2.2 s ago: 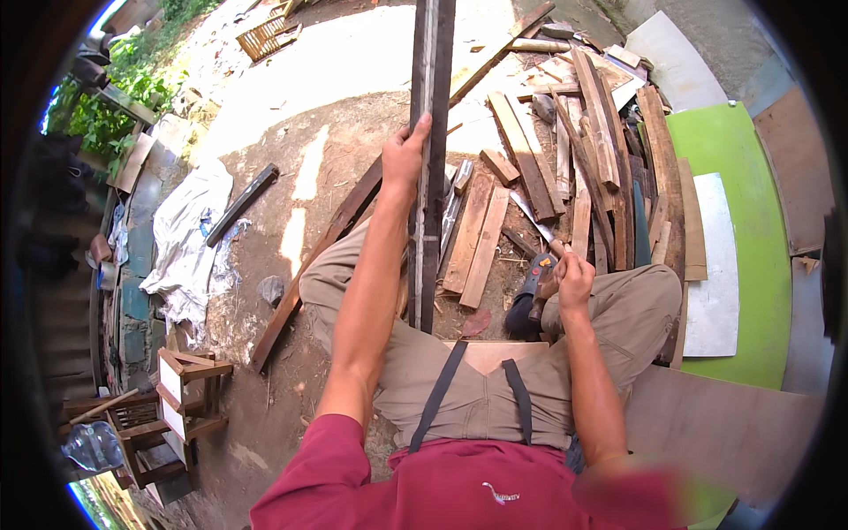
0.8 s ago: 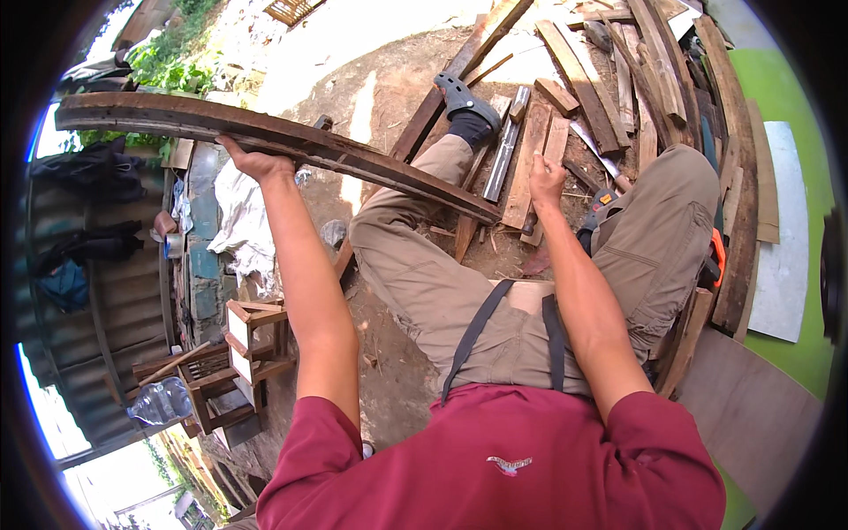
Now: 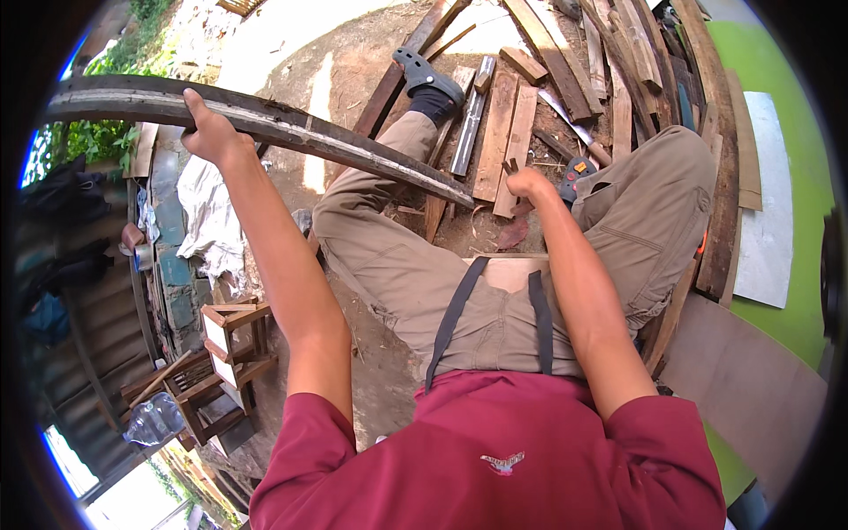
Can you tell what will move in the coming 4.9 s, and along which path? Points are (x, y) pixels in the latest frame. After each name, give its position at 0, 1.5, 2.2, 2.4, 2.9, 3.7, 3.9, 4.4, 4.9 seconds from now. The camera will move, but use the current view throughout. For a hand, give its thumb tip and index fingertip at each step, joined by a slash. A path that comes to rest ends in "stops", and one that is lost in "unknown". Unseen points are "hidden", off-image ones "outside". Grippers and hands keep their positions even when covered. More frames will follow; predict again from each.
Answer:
long dark wooden beam with white stripe: (305, 132) (296, 157) (296, 173) (299, 169) (298, 174) (295, 189) (298, 186) (236, 213) (297, 197)
claw hammer with wooden handle: (514, 178) (479, 200) (469, 192) (483, 220) (486, 200) (490, 204) (496, 200) (533, 144) (560, 172)
left hand: (188, 93)/(197, 110) (206, 119)/(181, 137) (206, 129)/(179, 148) (204, 134)/(175, 153) (203, 144)/(176, 163) (194, 177)/(206, 161) (191, 178)/(216, 156) (131, 299)/(122, 246) (203, 242)/(211, 209)
right hand: (507, 186)/(506, 190) (482, 210)/(496, 218) (478, 215)/(490, 226) (484, 231)/(499, 236) (485, 212)/(498, 227) (484, 213)/(500, 227) (489, 211)/(509, 226) (519, 145)/(523, 172) (574, 126)/(563, 138)

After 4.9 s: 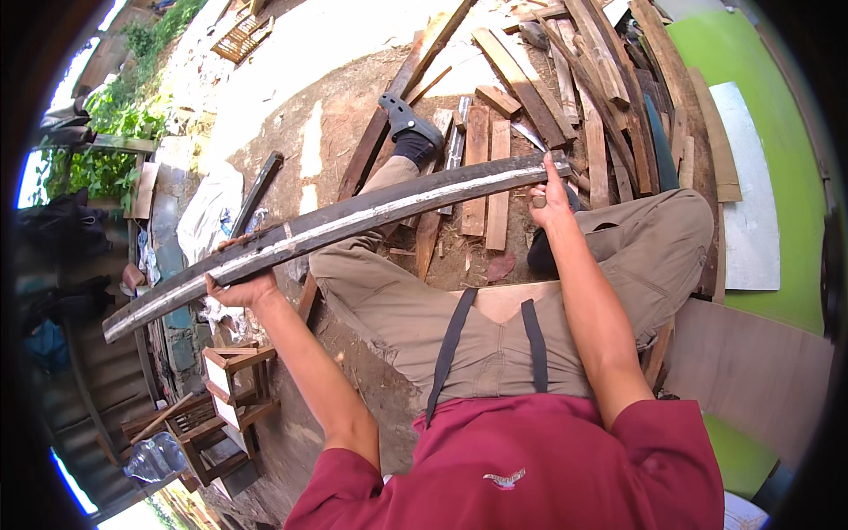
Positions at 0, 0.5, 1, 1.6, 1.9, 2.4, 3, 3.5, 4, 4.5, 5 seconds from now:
long dark wooden beam with white stripe: (294, 237) (331, 222) (365, 211) (349, 200) (351, 200) (343, 197) (324, 208) (320, 175) (338, 167) (331, 170) (331, 174)
claw hammer with wooden handle: (539, 200) (573, 192) (614, 182) (595, 161) (566, 157) (548, 142) (566, 62) (613, 108) (623, 117) (573, 99) (544, 143)
left hand: (207, 279)/(214, 248) (246, 266)/(258, 227) (289, 247)/(305, 216) (303, 224)/(316, 197) (301, 224)/(316, 200) (329, 209)/(323, 204) (483, 159)/(459, 101) (450, 100)/(435, 50) (473, 106)/(469, 67) (472, 102)/(465, 68) (463, 101)/(453, 68)
right hand: (548, 153)/(539, 166) (584, 148)/(573, 157) (625, 144)/(619, 143) (603, 123)/(599, 119) (572, 114)/(570, 115) (553, 101)/(555, 101) (511, 107)/(520, 103) (565, 142)/(570, 146) (589, 135)/(576, 131) (542, 125)/(548, 128) (545, 158)/(537, 171)

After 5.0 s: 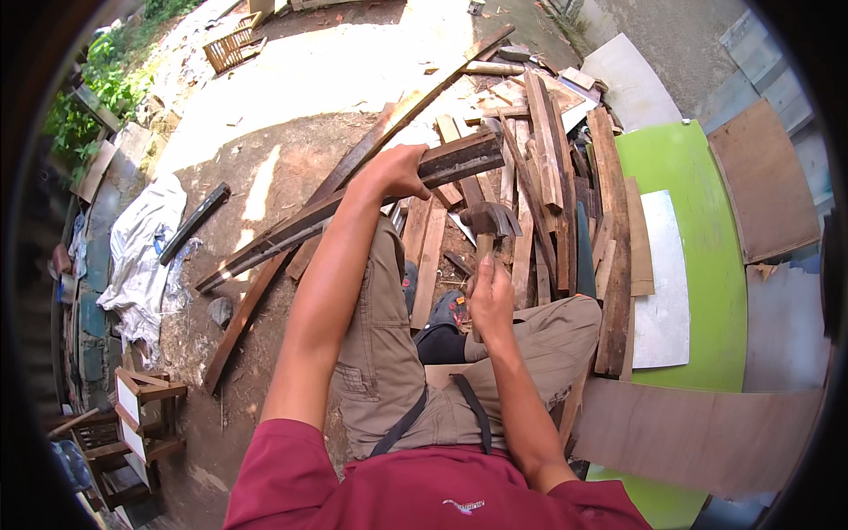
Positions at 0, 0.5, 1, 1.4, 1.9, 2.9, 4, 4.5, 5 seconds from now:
long dark wooden beam with white stripe: (289, 232) (288, 236) (286, 247) (279, 249) (279, 254) (304, 268) (316, 275) stops
claw hammer with wooden handle: (485, 244) (464, 243) (484, 229) (482, 238) (479, 266) (519, 259) (519, 276) stops
left hand: (423, 193)/(421, 159) (426, 200)/(433, 166) (424, 204)/(436, 178) (427, 207)/(439, 181) (441, 222)/(443, 190) (475, 247)/(474, 228) (478, 271)/(476, 252) (483, 260)/(478, 253) (480, 263)/(476, 252)
right hand: (484, 257)/(473, 266) (454, 237)/(453, 245) (472, 221)/(474, 223) (479, 240)/(476, 237) (476, 277)/(472, 281) (506, 240)/(508, 246) (506, 260)/(509, 264) stops

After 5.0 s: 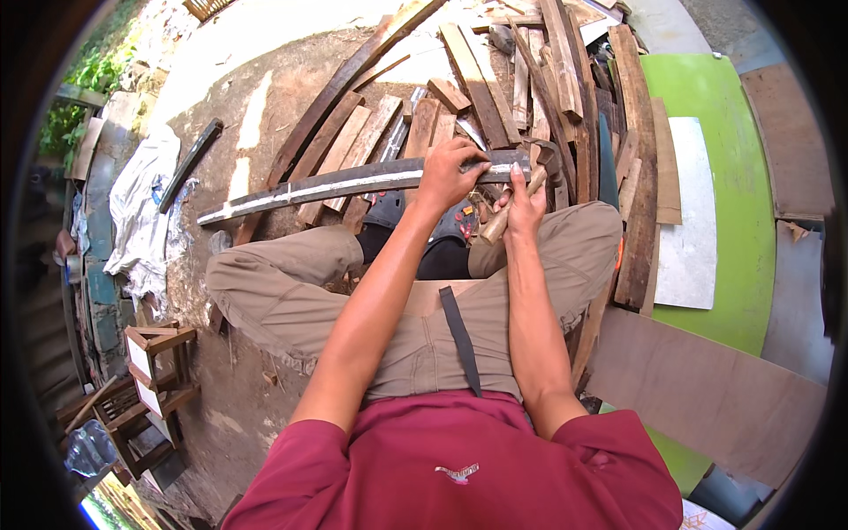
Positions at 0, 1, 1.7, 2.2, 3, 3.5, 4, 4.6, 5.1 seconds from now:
long dark wooden beam with white stripe: (302, 191) (301, 193) (292, 181) (312, 179) (321, 187) (312, 192) (309, 190) (307, 187) (328, 192)
claw hammer with wooden handle: (531, 185) (532, 187) (529, 196) (487, 203) (492, 214) (490, 218) (490, 216) (493, 208) (525, 205)
left hand: (486, 167)/(482, 156) (478, 158)/(470, 151) (455, 160)/(441, 125) (458, 165)/(449, 141) (458, 176)/(459, 152) (452, 171)/(460, 154) (451, 172)/(464, 153) (454, 173)/(459, 147) (479, 168)/(456, 179)
right hand: (516, 166)/(519, 174) (516, 167)/(520, 174) (525, 187)/(515, 191) (485, 188)/(484, 192) (493, 200)/(491, 210) (492, 203)/(488, 209) (493, 206)/(490, 213) (488, 212)/(483, 211) (507, 197)/(511, 200)

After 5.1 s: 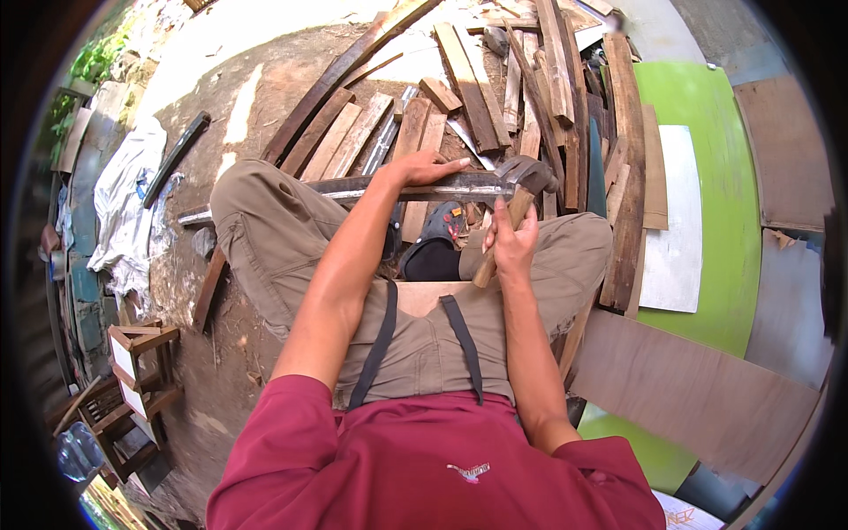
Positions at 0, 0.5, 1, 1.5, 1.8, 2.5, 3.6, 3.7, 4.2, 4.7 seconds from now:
long dark wooden beam with white stripe: (318, 189) (286, 201) (282, 203) (252, 202) (176, 198) (171, 140) (243, 139) (244, 138) (237, 111) (219, 133)
claw hammer with wooden handle: (517, 208) (520, 209) (521, 216) (506, 203) (466, 207) (478, 202) (455, 198) (451, 199) (428, 178) (423, 199)
left hand: (471, 169)/(446, 179) (459, 169)/(435, 185) (290, 201)/(309, 202) (269, 193)/(286, 185) (194, 207)/(222, 172) (233, 139)/(246, 137) (309, 141)/(301, 141) (312, 142)/(301, 141) (319, 131)/(274, 124) (296, 137)/(265, 140)
right hand: (499, 199)/(503, 203) (503, 198)/(512, 193) (505, 201)/(508, 196) (484, 191)/(486, 185) (449, 204)/(446, 205) (462, 200)/(471, 205) (429, 196)/(437, 201) (426, 198)/(435, 203) (420, 188)/(428, 187) (420, 204)/(426, 201)

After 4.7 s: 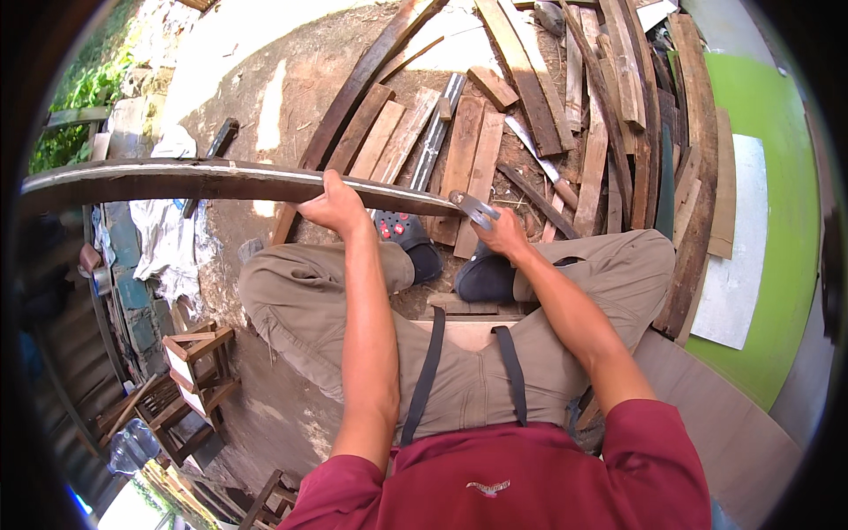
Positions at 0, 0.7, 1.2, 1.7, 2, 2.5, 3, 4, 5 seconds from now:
long dark wooden beam with white stripe: (238, 179) (246, 171) (254, 162) (280, 161) (304, 164) (317, 147) (388, 126) (287, 171) (315, 167)
claw hammer with wooden handle: (478, 215) (488, 219) (499, 200) (517, 220) hidden hidden hidden hidden hidden
left hand: (327, 171)/(294, 174) (327, 170)/(297, 173) (344, 172)/(318, 162) (380, 197)/(341, 153) (393, 212)/(370, 161) (417, 210)/(408, 168) (435, 213)/(430, 168) (162, 157)/(211, 100) (155, 125)/(242, 68)
right hand: (475, 222)/(482, 216) (481, 226)/(483, 221) (490, 205)/(505, 212) (509, 227)/(521, 222) (479, 192)/(500, 167) (327, 205)/(338, 133) (346, 142)/(352, 124) (323, 194)/(330, 145) (368, 174)/(369, 152)

